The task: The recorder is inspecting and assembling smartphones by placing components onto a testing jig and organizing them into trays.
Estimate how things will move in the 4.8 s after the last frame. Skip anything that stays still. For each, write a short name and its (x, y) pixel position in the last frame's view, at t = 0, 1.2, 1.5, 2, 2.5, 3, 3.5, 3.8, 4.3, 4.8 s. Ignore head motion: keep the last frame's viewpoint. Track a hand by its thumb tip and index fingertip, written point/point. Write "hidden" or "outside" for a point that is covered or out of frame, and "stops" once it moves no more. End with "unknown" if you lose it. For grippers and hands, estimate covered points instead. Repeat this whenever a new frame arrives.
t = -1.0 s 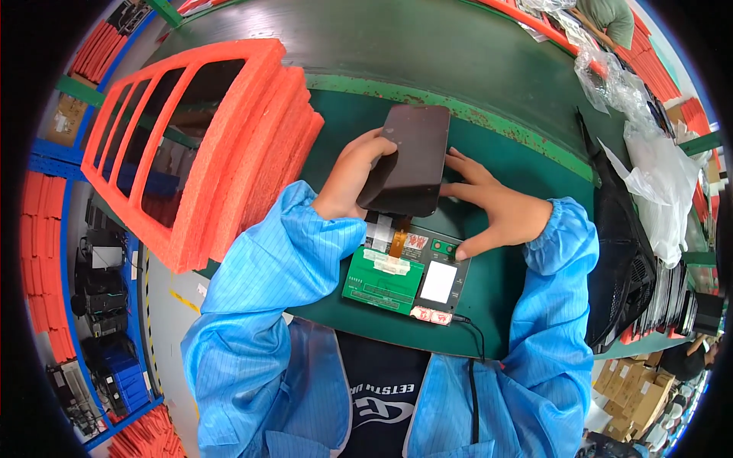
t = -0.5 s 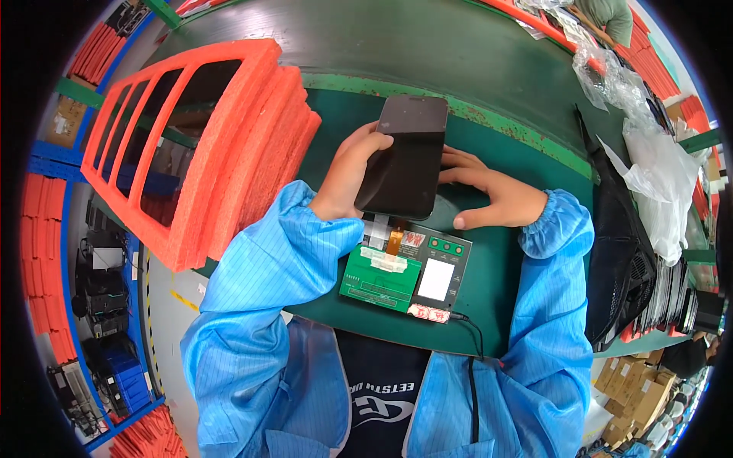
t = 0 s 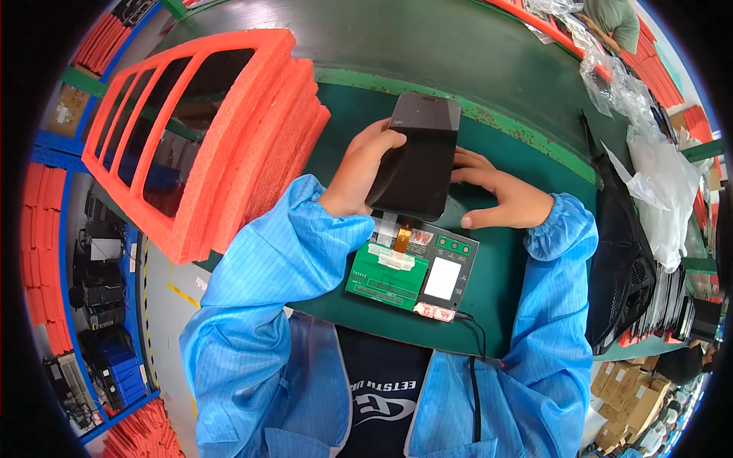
black smartphone screen panel: (418, 156) (416, 155) (416, 153) (426, 151) (433, 151) (433, 151) (432, 154) (433, 150) (418, 142) (415, 132)
left hand: (400, 135)/(413, 124) (400, 132)/(406, 120) (396, 129)/(404, 116) (418, 141)/(404, 113) (422, 145)/(411, 112) (422, 146)/(411, 112) (423, 149)/(412, 114) (423, 143)/(414, 108) (395, 118)/(397, 101) (399, 113)/(389, 82)
right hand: (464, 229)/(443, 181) (464, 229)/(447, 203) (464, 228)/(447, 201) (467, 244)/(446, 202) (462, 248)/(444, 199) (463, 249)/(447, 203) (464, 257)/(440, 197) (462, 234)/(440, 185) (433, 166)/(416, 152) (442, 148)/(415, 142)

